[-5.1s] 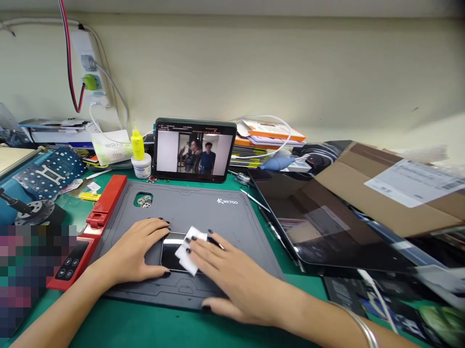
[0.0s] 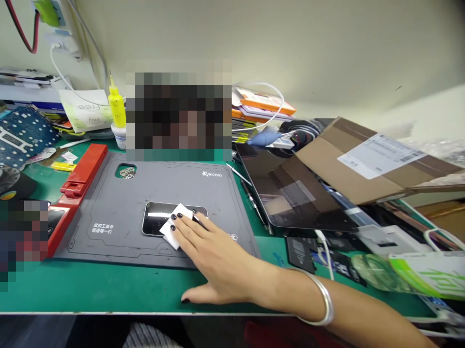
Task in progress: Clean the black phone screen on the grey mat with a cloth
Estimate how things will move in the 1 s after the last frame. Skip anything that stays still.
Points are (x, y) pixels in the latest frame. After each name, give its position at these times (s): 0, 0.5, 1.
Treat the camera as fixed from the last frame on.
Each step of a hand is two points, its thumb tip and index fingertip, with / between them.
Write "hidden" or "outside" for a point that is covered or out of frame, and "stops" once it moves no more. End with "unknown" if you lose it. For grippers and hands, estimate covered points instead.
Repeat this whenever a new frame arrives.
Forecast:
white cleaning cloth: (177, 226) (180, 226) (176, 216)

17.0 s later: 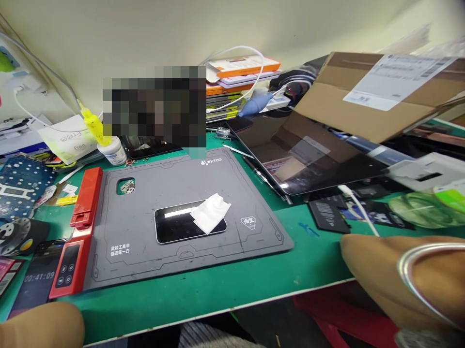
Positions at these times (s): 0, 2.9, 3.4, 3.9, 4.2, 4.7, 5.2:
white cleaning cloth: (211, 213) (211, 213) (208, 213) (213, 216) (211, 215) (209, 223) (224, 211)

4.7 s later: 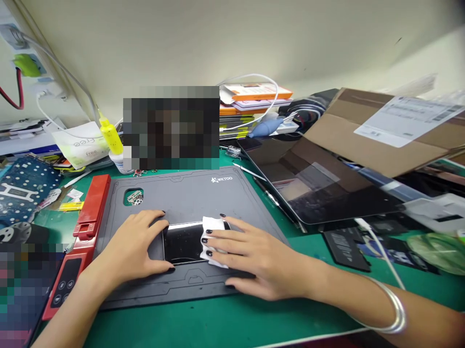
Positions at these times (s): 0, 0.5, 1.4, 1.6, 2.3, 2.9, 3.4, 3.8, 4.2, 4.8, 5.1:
white cleaning cloth: (214, 241) (230, 229) (228, 236) (229, 238) (225, 238) (223, 236) (220, 244) (222, 248) (222, 248) (229, 244) (233, 238)
right hand: (226, 273)/(210, 257) (228, 252)/(221, 249) (228, 254)/(222, 251) (229, 262)/(223, 258) (230, 261)/(223, 260) (231, 256)/(218, 251) (228, 266)/(215, 257) (230, 265)/(218, 255) (229, 263)/(218, 255) (230, 258)/(222, 254) (232, 252)/(226, 251)

